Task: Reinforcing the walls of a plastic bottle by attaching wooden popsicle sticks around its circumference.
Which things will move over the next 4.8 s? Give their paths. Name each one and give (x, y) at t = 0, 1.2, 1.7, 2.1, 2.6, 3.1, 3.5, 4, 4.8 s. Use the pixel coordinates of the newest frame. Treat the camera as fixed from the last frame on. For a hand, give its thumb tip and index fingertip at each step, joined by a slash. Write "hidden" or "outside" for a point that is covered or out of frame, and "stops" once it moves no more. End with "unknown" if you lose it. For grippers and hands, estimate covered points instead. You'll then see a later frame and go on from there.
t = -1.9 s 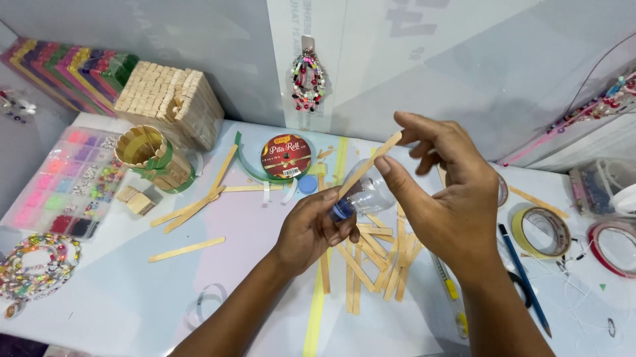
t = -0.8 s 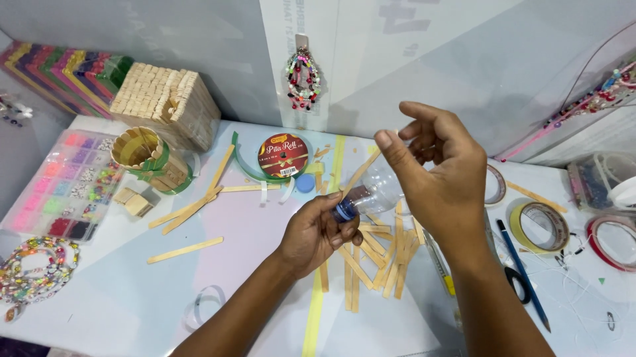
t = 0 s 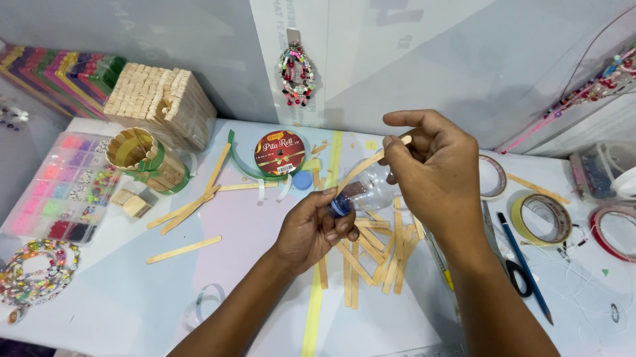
clear plastic bottle with blue neck: (364, 190) (359, 198) (359, 198) (358, 196) (344, 178) (342, 179) (367, 196) (367, 192) (350, 173)
wooden popsicle stick: (372, 162) (365, 165) (362, 170) (360, 169) (361, 172) (355, 184) (365, 173) (364, 172) (369, 169)
left hand: (334, 190)/(355, 202) (334, 194)/(368, 204) (332, 189)/(370, 205) (326, 185)/(372, 198) (322, 192)/(363, 197) (321, 202)/(367, 198) (338, 196)/(364, 208) (334, 193)/(358, 210) (336, 200)/(338, 160)
right hand: (391, 140)/(382, 121) (374, 143)/(371, 130) (365, 152)/(363, 136) (364, 155)/(363, 139) (366, 172)/(372, 141) (361, 183)/(365, 148) (370, 160)/(367, 136) (368, 155)/(362, 133) (365, 162)/(367, 137)

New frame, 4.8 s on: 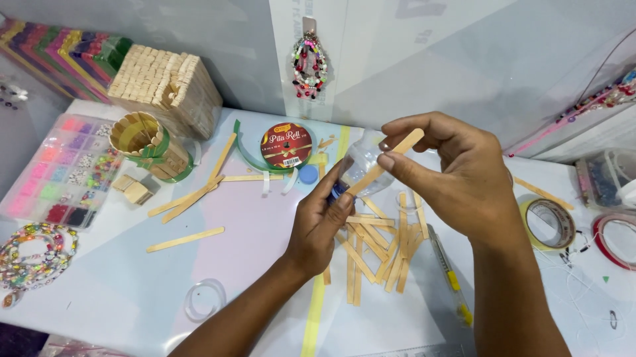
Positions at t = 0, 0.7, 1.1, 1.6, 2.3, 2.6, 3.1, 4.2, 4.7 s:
clear plastic bottle with blue neck: (362, 169) (362, 166) (365, 168) (366, 168) (366, 170) (366, 176) (366, 178) (369, 183) (369, 183)
wooden popsicle stick: (383, 165) (384, 163) (385, 169) (384, 169) (388, 175) (387, 181) (381, 187) (390, 186) (390, 187)
left hand: (346, 196)/(348, 155) (346, 197)/(346, 156) (336, 200)/(349, 158) (339, 196)/(347, 158) (342, 198)/(347, 158) (337, 191)/(357, 157) (354, 198)/(361, 162) (370, 227)/(363, 165) (372, 227)/(362, 164)
right hand: (380, 157)/(383, 132) (371, 171)/(373, 129) (374, 174)/(374, 134) (374, 176)/(373, 123) (377, 183)/(374, 121) (377, 189)/(369, 129) (370, 194)/(358, 147) (378, 196)/(363, 140) (383, 197)/(362, 145)

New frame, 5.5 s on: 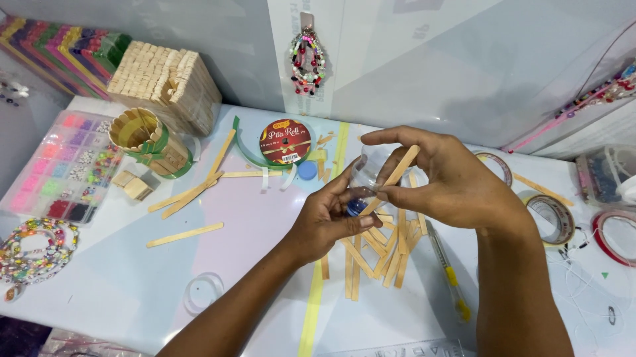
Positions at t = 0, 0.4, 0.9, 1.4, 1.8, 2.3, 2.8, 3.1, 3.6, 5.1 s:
clear plastic bottle with blue neck: (368, 178) (366, 178) (367, 177) (369, 179) (370, 179) (368, 174) (361, 164) (361, 165) (366, 165) (357, 162)
wooden popsicle stick: (389, 181) (389, 180) (390, 178) (391, 183) (390, 183) (373, 171) (362, 161) (363, 161) (365, 164) (359, 162)
wooden popsicle stick: hidden hidden hidden hidden hidden hidden hidden hidden (415, 204) (385, 207)
left hand: (371, 220)/(362, 158) (370, 217)/(361, 158) (374, 225)/(348, 151) (363, 206)/(355, 155) (362, 206)/(350, 154) (350, 196)/(351, 151) (340, 184)/(348, 147) (340, 185)/(347, 147) (343, 187)/(350, 148) (345, 188)/(339, 144)
right hand: (378, 192)/(361, 144) (375, 194)/(360, 144) (377, 188)/(361, 148) (377, 192)/(362, 146) (383, 189)/(365, 146) (427, 128)/(422, 102) (416, 206)/(420, 203) (417, 207)/(421, 202) (414, 206)/(416, 203) (350, 210)/(344, 200)

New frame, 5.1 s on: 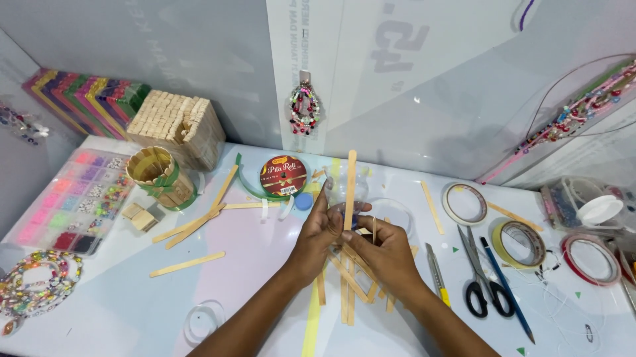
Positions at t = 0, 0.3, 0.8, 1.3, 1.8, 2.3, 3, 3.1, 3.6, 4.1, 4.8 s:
clear plastic bottle with blue neck: (348, 190) (352, 194) (342, 210) (340, 210) (339, 211) (339, 211) (337, 212) (329, 220) (333, 227) (330, 231) (329, 232)
wooden popsicle stick: (350, 190) (354, 194) (334, 211) (332, 209) (332, 211) (333, 210) (329, 211) (326, 215) (334, 223) stops
wooden popsicle stick: (375, 230) (381, 232) (373, 243) (371, 243) (370, 243) (372, 245) (372, 244) (371, 243) (380, 212) (349, 222) (347, 226)
left hand: (339, 212)/(332, 175) (325, 208)/(316, 166) (336, 198)/(329, 204) (332, 194)/(331, 193) (333, 199)/(324, 194) (340, 220)/(326, 162) (329, 210)/(329, 166) (328, 212)/(327, 164) (333, 231)/(340, 174) (337, 234)/(341, 174) (340, 235)/(342, 177)
right hand: (343, 233)/(337, 225) (349, 235)/(346, 224) (341, 249)/(338, 237) (339, 249)/(337, 242) (339, 249)/(334, 242) (340, 252)/(335, 241) (341, 254)/(337, 242) (342, 256)/(339, 236) (378, 201)/(368, 187) (352, 200)/(347, 182) (350, 198)/(345, 186)

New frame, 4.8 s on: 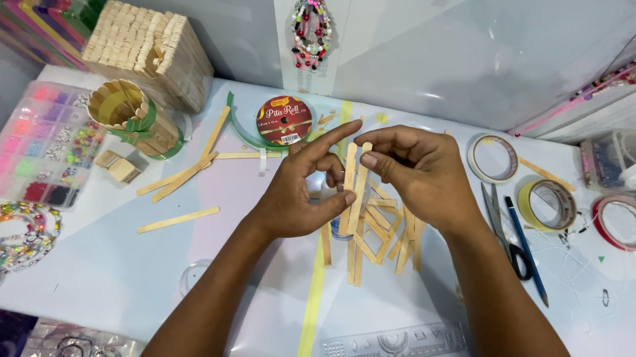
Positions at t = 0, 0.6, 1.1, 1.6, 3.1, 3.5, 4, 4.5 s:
right hand: (366, 155)/(360, 139) (361, 157)/(356, 142) (363, 159)/(358, 146) (361, 160)/(354, 148) (367, 157)/(364, 145) (365, 153)/(364, 142) (363, 154)/(360, 143) (360, 159)/(359, 151)

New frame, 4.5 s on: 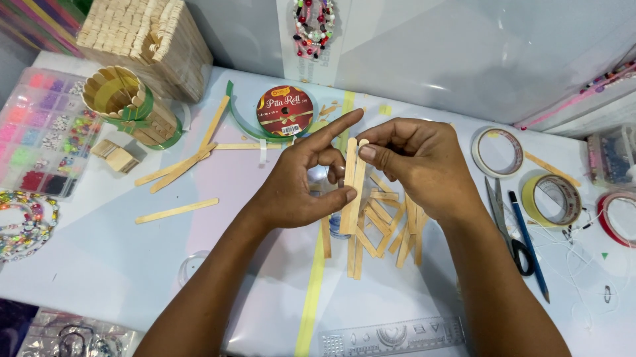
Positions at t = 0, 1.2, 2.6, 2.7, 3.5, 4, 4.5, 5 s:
clear plastic bottle with blue neck: (336, 192) (338, 193) (336, 190) (336, 188) (334, 188) (338, 167) stops
wooden popsicle stick: (348, 185) (351, 186) (348, 183) (348, 183) (347, 183) (333, 157) stops
wooden popsicle stick: (358, 186) (361, 187) (358, 184) (357, 183) (357, 184) (342, 155) stops
left hand: (352, 197)/(357, 116) (356, 199)/(360, 118) (350, 194)/(353, 112) (350, 195)/(354, 113) (348, 194)/(351, 111) (337, 166)/(309, 78) (337, 166)/(306, 78) (343, 162)/(312, 82)
right hand: (363, 151)/(361, 144) (365, 150)/(364, 144) (370, 154)/(362, 137) (361, 160)/(352, 147) (357, 177)/(358, 179) (353, 202)/(358, 153) (343, 202)/(338, 173) (344, 199)/(340, 153)

